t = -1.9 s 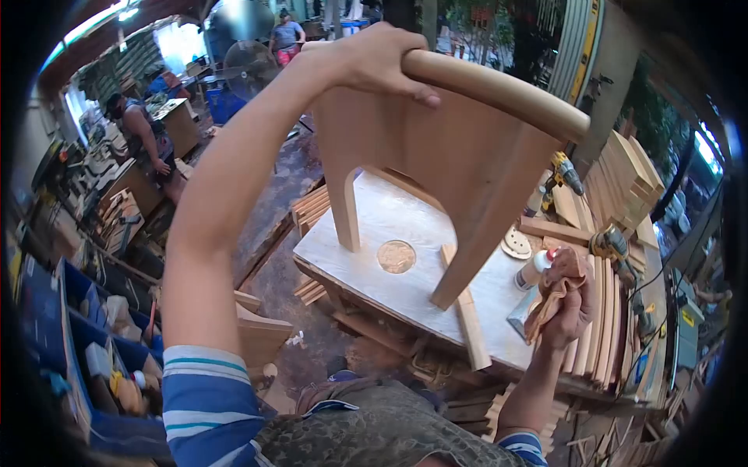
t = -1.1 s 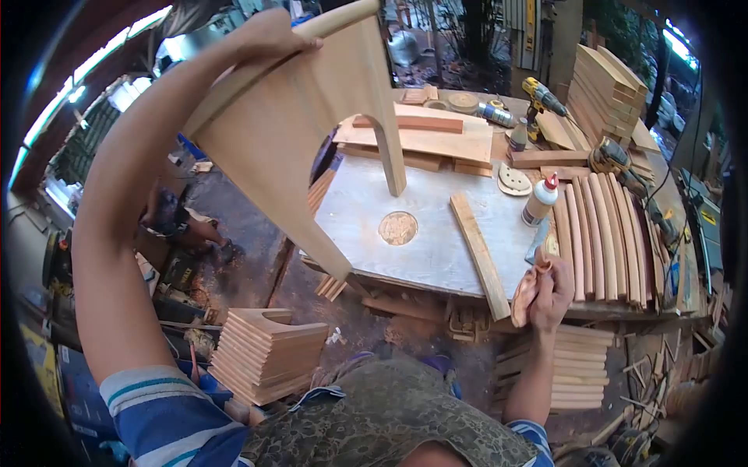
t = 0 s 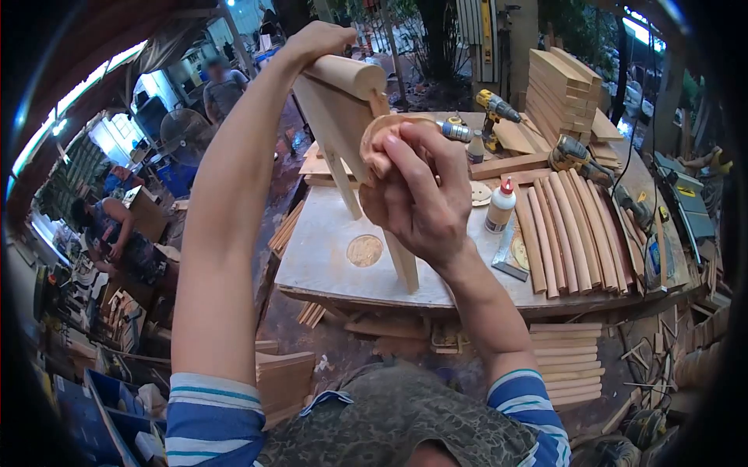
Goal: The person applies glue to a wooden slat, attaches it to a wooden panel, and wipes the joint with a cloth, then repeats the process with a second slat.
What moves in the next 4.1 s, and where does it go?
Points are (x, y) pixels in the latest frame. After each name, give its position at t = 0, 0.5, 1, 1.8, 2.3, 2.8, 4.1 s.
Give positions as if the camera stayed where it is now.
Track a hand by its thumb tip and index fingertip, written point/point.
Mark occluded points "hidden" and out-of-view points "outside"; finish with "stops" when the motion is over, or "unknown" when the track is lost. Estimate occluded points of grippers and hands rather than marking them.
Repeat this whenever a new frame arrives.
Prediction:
arched wooden panel with rounded top slat: (345, 131) (353, 135) (363, 129) (343, 124) (345, 124) (350, 128) (354, 135)
orange wiping cloth: (383, 146) (395, 219) (352, 187) (334, 167) (356, 149) (350, 197) (376, 116)
left hand: (353, 41)/(351, 43) (359, 35)/(363, 47) (353, 35)/(350, 53) (343, 29)/(342, 48) stops
right hand: (389, 165)/(390, 139) (405, 170)/(383, 167) (388, 137)/(396, 143) (378, 131)/(404, 132) (421, 130)/(442, 118) (401, 179)/(418, 173) (489, 106)/(493, 79)

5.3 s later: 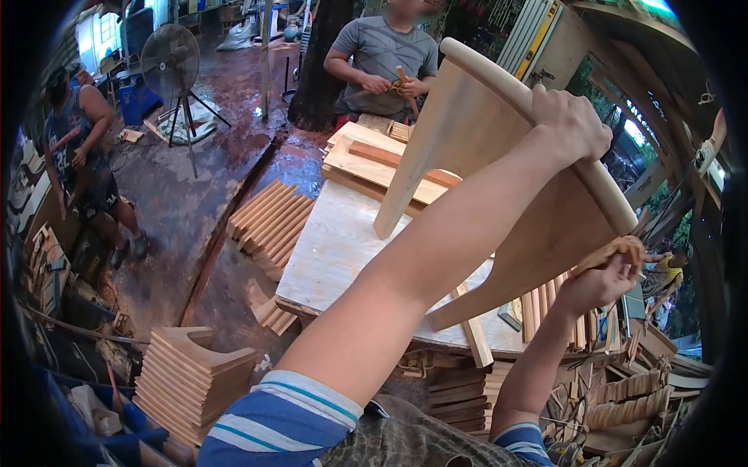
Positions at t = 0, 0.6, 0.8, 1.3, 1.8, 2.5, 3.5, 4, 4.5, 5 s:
arched wooden panel with rounded top slat: (526, 208) (532, 205) (530, 208) (529, 210) (530, 210) (527, 212) (494, 153) stops
orange wiping cloth: (614, 253) (578, 282) (570, 297) (551, 332) (542, 336) (489, 322) stops
right hand: (627, 252)/(633, 250) (587, 279)/(601, 279) (581, 295)/(593, 293) (564, 333)/(577, 331) (556, 336)/(569, 335) (567, 271)/(570, 262) (634, 212)/(614, 208) stops

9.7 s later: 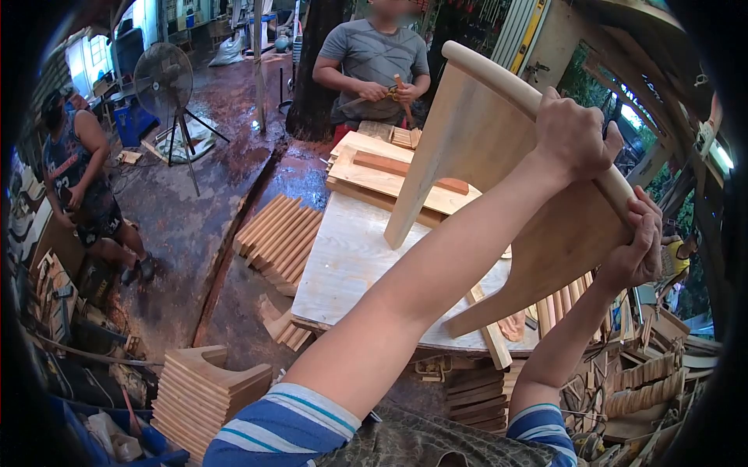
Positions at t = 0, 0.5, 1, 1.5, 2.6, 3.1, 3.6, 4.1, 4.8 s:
arched wooden panel with rounded top slat: (508, 163) (508, 164) (507, 162) (507, 162) (506, 161) (507, 160) (508, 162) (556, 212) (563, 240)
left hand: (610, 126)/(591, 138) (611, 129)/(592, 136) (612, 131)/(592, 139) (611, 132)/(592, 139) (610, 133)/(592, 141) (611, 133)/(591, 140) (612, 134)/(592, 140) (614, 132)/(592, 135) (611, 147)/(591, 148)
right hand: (649, 218)/(629, 215) (652, 219)/(629, 216) (681, 255)/(672, 188) (682, 256)/(671, 195) (682, 246)/(668, 196) (683, 244)/(665, 195) (683, 249)/(665, 199) (592, 263)/(635, 246) (486, 413)/(477, 414)

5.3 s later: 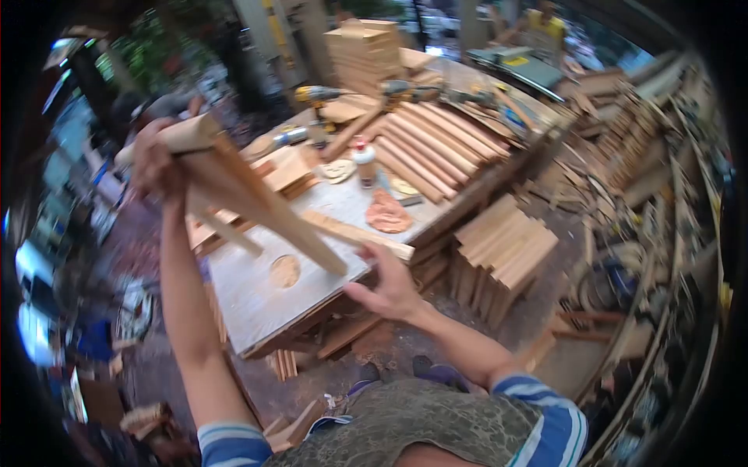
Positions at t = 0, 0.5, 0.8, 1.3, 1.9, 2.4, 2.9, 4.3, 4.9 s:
arched wooden panel with rounded top slat: (228, 189) (188, 288) (179, 331) (260, 323) (500, 338) (532, 312) (547, 295) (540, 271) (540, 271)
left hand: (157, 138)/(168, 124) (138, 301)/(134, 286) (147, 349)/(146, 328) (178, 374)/(201, 327) (455, 372)/(477, 324) (488, 324)/(503, 332) (411, 348)/(405, 350) (470, 318)/(455, 313) (459, 261)/(450, 255)
right hand: (347, 287)/(364, 243) (242, 310)/(235, 282) (239, 352)/(223, 336) (351, 379)/(364, 359) (526, 358)/(493, 344) (563, 328)/(536, 309) (563, 298)/(548, 294) (542, 324)/(541, 331) (533, 307)/(531, 309)

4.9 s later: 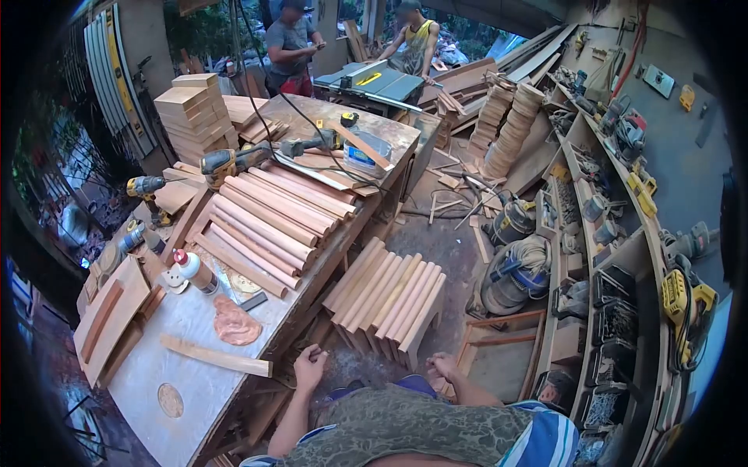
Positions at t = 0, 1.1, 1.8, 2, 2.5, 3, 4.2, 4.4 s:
left hand: (325, 354)/(315, 347) (386, 378)/(372, 370) (430, 376)/(420, 370) (443, 362)/(438, 360) (636, 374)/(663, 351) (677, 280)/(683, 269) (209, 398)/(195, 404) (186, 391)/(175, 400)
right hand: (430, 359)/(430, 359) (440, 366)/(441, 371) (453, 353)/(451, 356) (456, 356)/(454, 359) (458, 361)/(458, 363) (459, 356)/(460, 358) (456, 357)/(459, 361) (454, 332)/(452, 336)

